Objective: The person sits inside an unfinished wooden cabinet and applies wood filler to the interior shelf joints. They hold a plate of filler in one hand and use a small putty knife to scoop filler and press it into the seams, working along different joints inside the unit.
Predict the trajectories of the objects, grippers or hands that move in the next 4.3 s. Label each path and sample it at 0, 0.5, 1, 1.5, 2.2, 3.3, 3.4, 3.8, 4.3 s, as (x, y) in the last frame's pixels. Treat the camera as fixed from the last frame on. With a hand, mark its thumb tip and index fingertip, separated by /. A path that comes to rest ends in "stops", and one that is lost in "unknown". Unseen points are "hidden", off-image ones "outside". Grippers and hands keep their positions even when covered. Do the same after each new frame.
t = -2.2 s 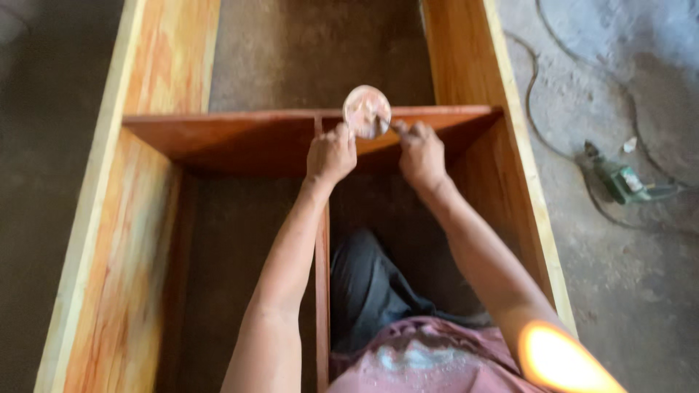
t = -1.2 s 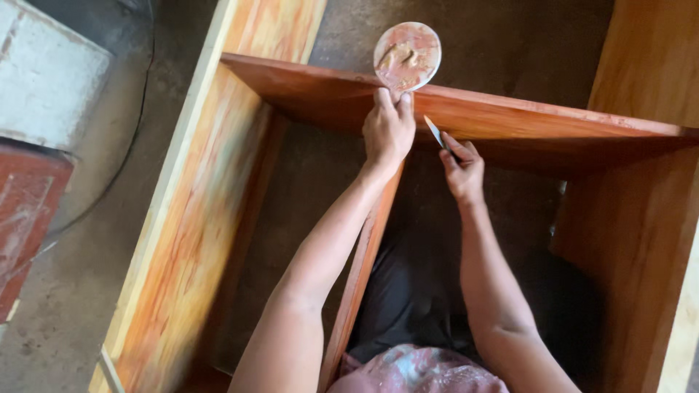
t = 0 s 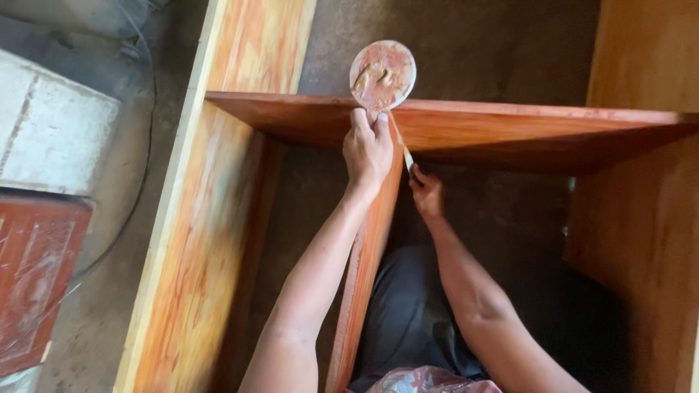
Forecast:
round plate of wood filler: (382, 75) (383, 76) (382, 75) (381, 75) (382, 77) (378, 88) (376, 95) (364, 105) (363, 92)
small putty knife: (408, 162) (409, 159) (404, 156) (414, 167) (420, 163) (421, 171) (418, 164) (423, 184) (418, 176)
left hand: (383, 113)/(372, 120) (384, 114)/(373, 121) (383, 112)/(373, 118) (383, 113)/(372, 120) (381, 116)/(371, 123) (377, 120)/(367, 129) (376, 122)/(366, 132) (367, 127)/(357, 137) (365, 127)/(354, 140)
right hand: (408, 171)/(412, 150) (403, 172)/(410, 152) (403, 170)/(410, 150) (409, 175)/(411, 153) (419, 173)/(420, 152) (431, 184)/(421, 160) (432, 180)/(421, 156) (424, 189)/(429, 176) (419, 175)/(421, 177)

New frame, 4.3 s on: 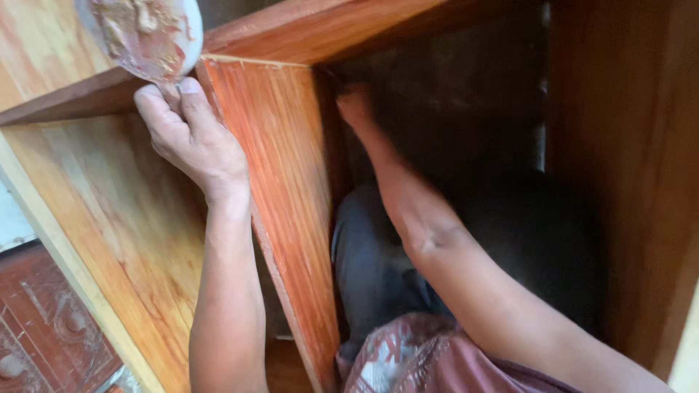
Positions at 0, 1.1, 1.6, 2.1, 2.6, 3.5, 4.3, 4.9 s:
round plate of wood filler: (140, 27) outside hidden hidden hidden hidden outside outside
small putty knife: (336, 81) hidden hidden hidden outside outside outside outside
left hand: (184, 83)/(185, 106) outside unknown

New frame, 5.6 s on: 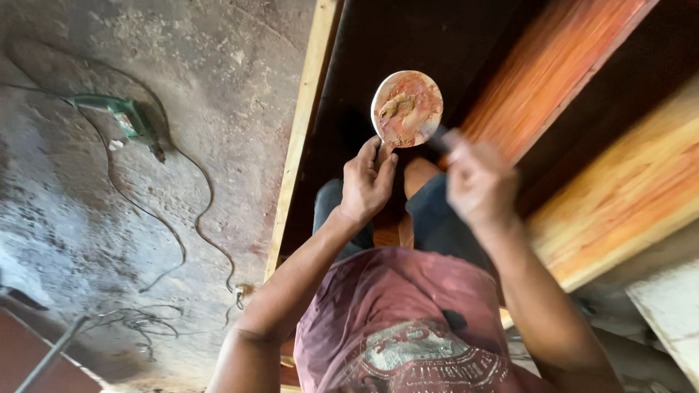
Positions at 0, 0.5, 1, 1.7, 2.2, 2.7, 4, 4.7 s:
round plate of wood filler: (407, 109) (370, 138) (367, 122) (488, 194) (583, 151) hidden outside outside
small putty knife: (435, 136) (401, 130) (462, 143) (508, 260) (472, 236) (583, 168) (674, 109) outside
left hand: (392, 155)/(388, 136) (369, 182)/(357, 164) (365, 167)/(358, 169) (458, 212)/(448, 213) (538, 173)/(535, 164) outside outside outside
right hand: (460, 149)/(451, 128) (419, 155)/(422, 134) (471, 168)/(484, 150) (496, 271)/(512, 268) (461, 243)/(475, 240) (565, 177)/(584, 176) (640, 130)/(657, 124) outside

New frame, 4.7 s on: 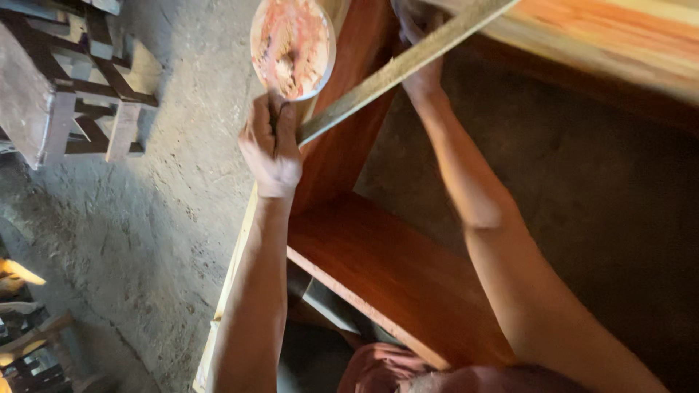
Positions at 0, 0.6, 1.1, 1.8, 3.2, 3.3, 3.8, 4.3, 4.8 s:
round plate of wood filler: (293, 46) (291, 50) (291, 49) (295, 46) (298, 47) (300, 48) (296, 55) (293, 64) (305, 67)
small putty knife: (402, 15) (397, 21) (408, 16) (408, 8) (400, 23) (416, 34) (422, 34) (419, 45) (401, 86)
left hand: (283, 105)/(284, 107) (283, 109)/(282, 109) (282, 107)/(282, 107) (287, 104)/(282, 104) (293, 102)/(286, 102) (297, 103)/(289, 101) (290, 109)/(285, 114) (287, 108)/(284, 108) (295, 112)/(292, 112)
right hand: (404, 16)/(407, 10) (398, 51)/(402, 12) (402, 39)/(402, 6) (408, 21)/outside (390, 61)/(399, 29) (401, 63)/(413, 36) (415, 58)/(422, 49) (425, 56)/(422, 46) (419, 102)/(414, 84)

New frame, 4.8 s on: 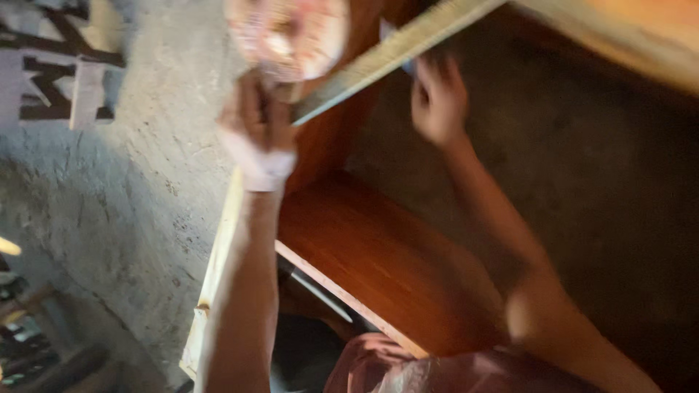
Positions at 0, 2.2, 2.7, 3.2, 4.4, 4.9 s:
round plate of wood filler: (287, 28) (245, 32) (247, 21) (249, 32) (260, 51) (310, 42)
left hand: (277, 85)/(273, 84) (250, 94)/(246, 83) (250, 89)/(245, 80) (250, 89)/(246, 82) (257, 90)/(256, 89) (288, 70)/(281, 68)

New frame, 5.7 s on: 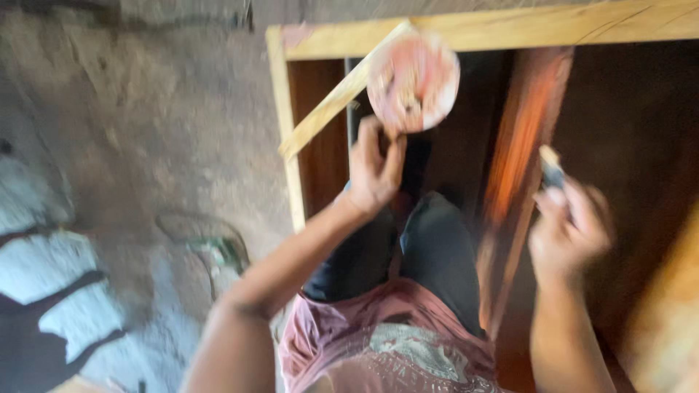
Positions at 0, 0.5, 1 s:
round plate of wood filler: (413, 80) (367, 316) (293, 116)
small putty knife: (552, 172) (406, 275) (414, 151)
left hand: (404, 138)/(393, 129) (364, 352)/(356, 341) (303, 159)/(292, 154)
right hand: (558, 197)/(555, 191) (411, 287)/(412, 282) (432, 174)/(418, 157)

